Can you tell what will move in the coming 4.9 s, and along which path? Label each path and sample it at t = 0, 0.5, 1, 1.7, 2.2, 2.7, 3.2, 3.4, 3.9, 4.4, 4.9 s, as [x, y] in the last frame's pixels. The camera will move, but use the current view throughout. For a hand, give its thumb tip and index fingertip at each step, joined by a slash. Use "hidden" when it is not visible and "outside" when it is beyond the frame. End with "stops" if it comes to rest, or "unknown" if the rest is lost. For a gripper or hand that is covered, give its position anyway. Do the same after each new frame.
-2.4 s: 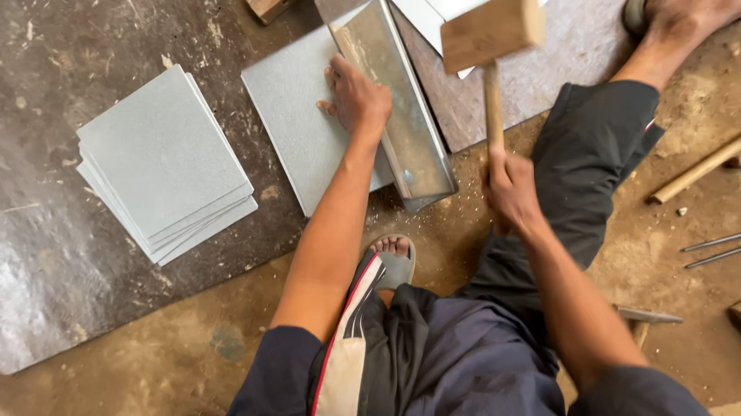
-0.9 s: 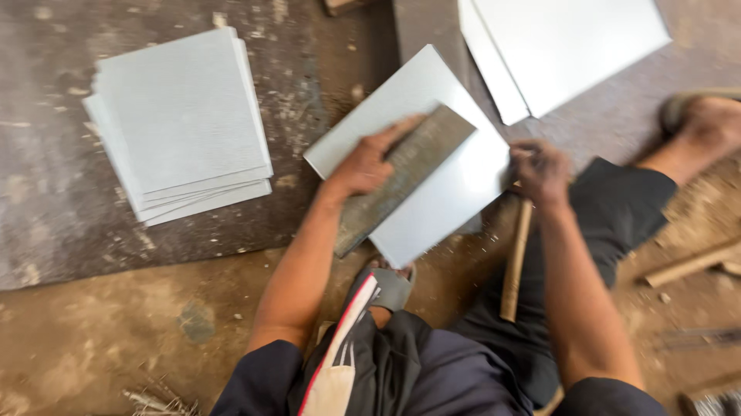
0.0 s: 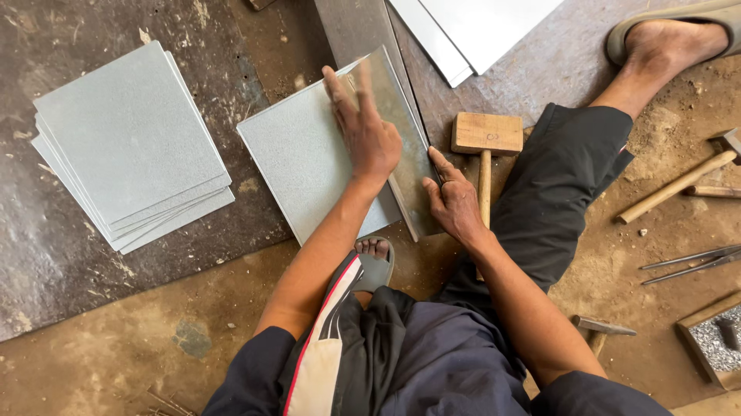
wooden mallet: [485, 164] [490, 169] [491, 108] [466, 61] [454, 60] [429, 62] [448, 103] [457, 127] [470, 180] [472, 195] [460, 183]
metal angle bar: [396, 148] [408, 158] [404, 139] [402, 139] [401, 139] [404, 146] [398, 137] [399, 143] [408, 153] [407, 156] [410, 159]
square metal sheet: [326, 148] [331, 146] [330, 130] [330, 130] [329, 127] [328, 131] [328, 130] [322, 130] [320, 130] [319, 132] [322, 137]
left hand: [374, 121]/[354, 66] [403, 131]/[425, 109] [405, 92]/[418, 75] [398, 96]/[411, 83] [396, 98]/[411, 83] [397, 92]/[413, 66] [372, 111]/[332, 77] [369, 110]/[335, 76] [365, 108]/[335, 77] [359, 106]/[337, 82] [365, 111]/[336, 79]
right hand: [428, 181]/[439, 192] [467, 188]/[481, 169] [480, 172]/[474, 189] [461, 120]/[454, 156] [456, 117]/[450, 153] [442, 115]/[451, 147] [461, 159]/[456, 192] [472, 178]/[463, 209] [479, 240]/[471, 267] [475, 258]/[470, 282] [473, 248]/[472, 265]

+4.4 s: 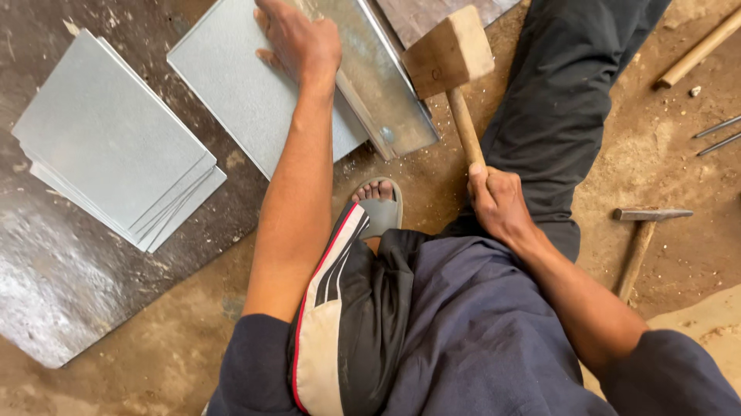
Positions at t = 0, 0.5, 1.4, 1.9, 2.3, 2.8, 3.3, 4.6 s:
wooden mallet: [456, 92] [438, 82] outside outside [445, 69] [474, 42] stops
metal angle bar: [376, 69] [377, 72] [358, 48] [349, 42] [317, 69] [242, 211] [293, 264] [293, 264]
square metal sheet: [276, 72] [278, 76] [277, 65] [285, 59] [285, 59] [292, 78] [220, 99] outside
left hand: [311, 27]/[276, 3] [317, 29]/outside [322, 23]/outside [318, 19]/[259, 1] [298, 69]/[260, 34] [240, 216]/[216, 191] [315, 194]/[270, 173] [216, 234]/[206, 230]
right hand: [477, 166]/[477, 194] [470, 155]/[474, 174] [443, 59]/[452, 91] [488, 90]/[472, 138] [480, 132]/[482, 173] [419, 105]/[424, 78] [332, 143]/[320, 112] outside

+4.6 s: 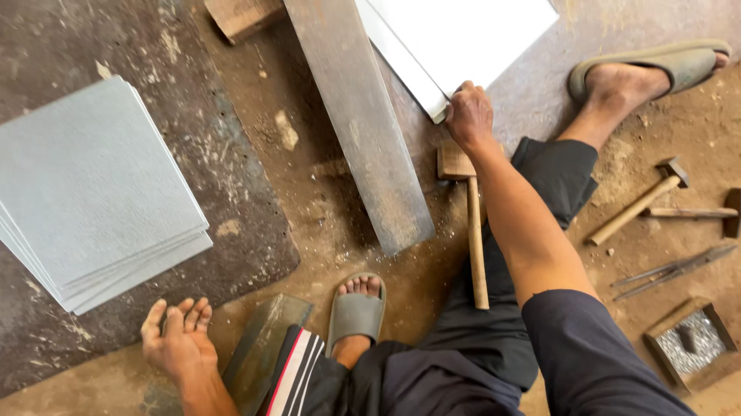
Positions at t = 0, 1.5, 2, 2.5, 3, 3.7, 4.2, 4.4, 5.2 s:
wooden mallet: [472, 202] [472, 202] [472, 202] [472, 202] [472, 202] [467, 194] [462, 96] [425, 89] [445, 81]
metal angle bar: [264, 347] [264, 347] [215, 338] [365, 175] [370, 152] [374, 153] stops
square metal sheet: [463, 29] [525, 96] stops
square metal sheet: hidden [317, 146] [318, 150] [309, 151] stops
left hand: [174, 308]/[159, 302] [253, 304]/[235, 285] [186, 342]/[176, 353] [328, 134]/[309, 109] [334, 119]/[301, 77] [387, 162]/[397, 112] [385, 159]/[390, 129] [385, 164]/[387, 129] [390, 159]/[399, 119]
right hand: [449, 104]/[454, 102] [405, 169]/[402, 140] [404, 172]/[399, 139] [402, 173]/[396, 144] [402, 174]/[399, 145] [447, 224]/[449, 231] [452, 148]/[439, 182] [428, 147]/[424, 183] [442, 140]/[440, 179]

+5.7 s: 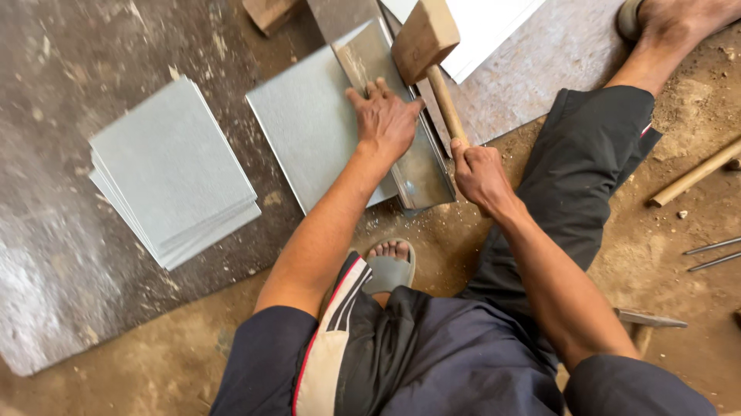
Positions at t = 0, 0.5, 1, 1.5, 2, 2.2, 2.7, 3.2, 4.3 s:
wooden mallet: [435, 75] [422, 63] [457, 73] [475, 124] [484, 133] [458, 123] [444, 92] [500, 106] [466, 89]
metal angle bar: [396, 121] [396, 121] [394, 117] [400, 126] [400, 128] [396, 125] [394, 118] [404, 122] [372, 107]
square metal sheet: [331, 121] [329, 122] [329, 125] [328, 129] [326, 132] [327, 129] [327, 128] [349, 127] [351, 125]
left hand: [405, 112]/[414, 109] [408, 110]/[416, 108] [366, 99]/[328, 73] [370, 103]/[341, 81] [373, 101]/[340, 81] [374, 101]/[342, 82] [372, 100]/[340, 80] [385, 98]/[338, 69] [344, 99]/[309, 57]
right hand: [458, 141]/[464, 164] [446, 124]/[457, 152] [465, 141]/[466, 177] [482, 190]/[481, 220] [486, 203]/[490, 227] [476, 196]/[486, 224] [465, 166]/[476, 192] [499, 178]/[488, 215] [439, 158]/[457, 172]

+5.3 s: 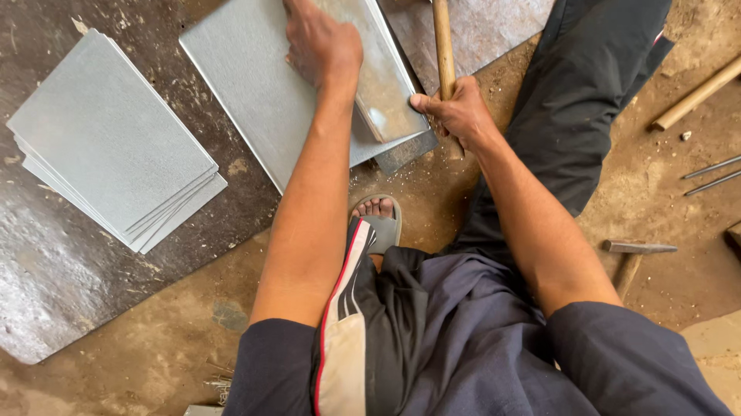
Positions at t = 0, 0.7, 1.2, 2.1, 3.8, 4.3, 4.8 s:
wooden mallet: [443, 40] outside outside [438, 46] [456, 101] [354, 193] [387, 180]
metal angle bar: [368, 58] [344, 19] [339, 19] [369, 62] hidden [368, 57] [368, 43]
square metal sheet: [301, 81] [306, 70] [302, 64] [297, 73] hidden [281, 64] [283, 58]
left hand: [329, 33]/outside [390, 63]/outside [387, 66]/[382, 12] [377, 72]/[377, 15] unknown
right hand: [412, 99]/[435, 112] [411, 91]/[431, 98] [407, 91]/[425, 100] [407, 99]/[423, 103] [473, 178]/[467, 216] [391, 241]/[418, 262] [435, 246]/[475, 266]

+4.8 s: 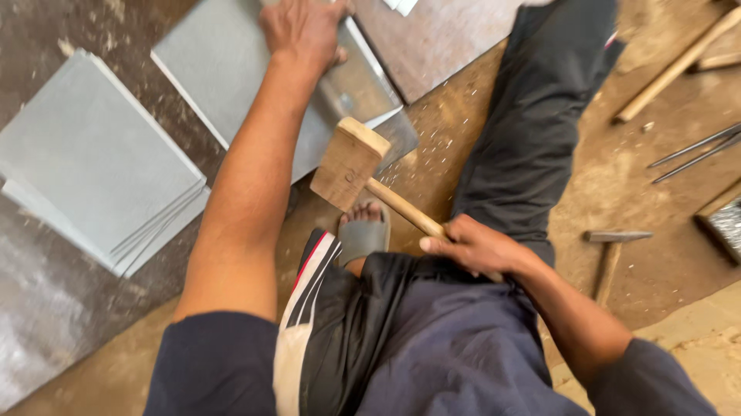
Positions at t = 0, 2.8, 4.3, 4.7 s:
wooden mallet: [373, 185] [419, 89] [474, 50] [474, 50]
metal angle bar: [347, 58] hidden [265, 65] [306, 87]
square metal sheet: [266, 75] hidden [344, 52] [336, 39]
right hand: [424, 245]/[465, 263] [452, 151]/[461, 179] [401, 65]/[396, 83] [399, 63]/[415, 57]

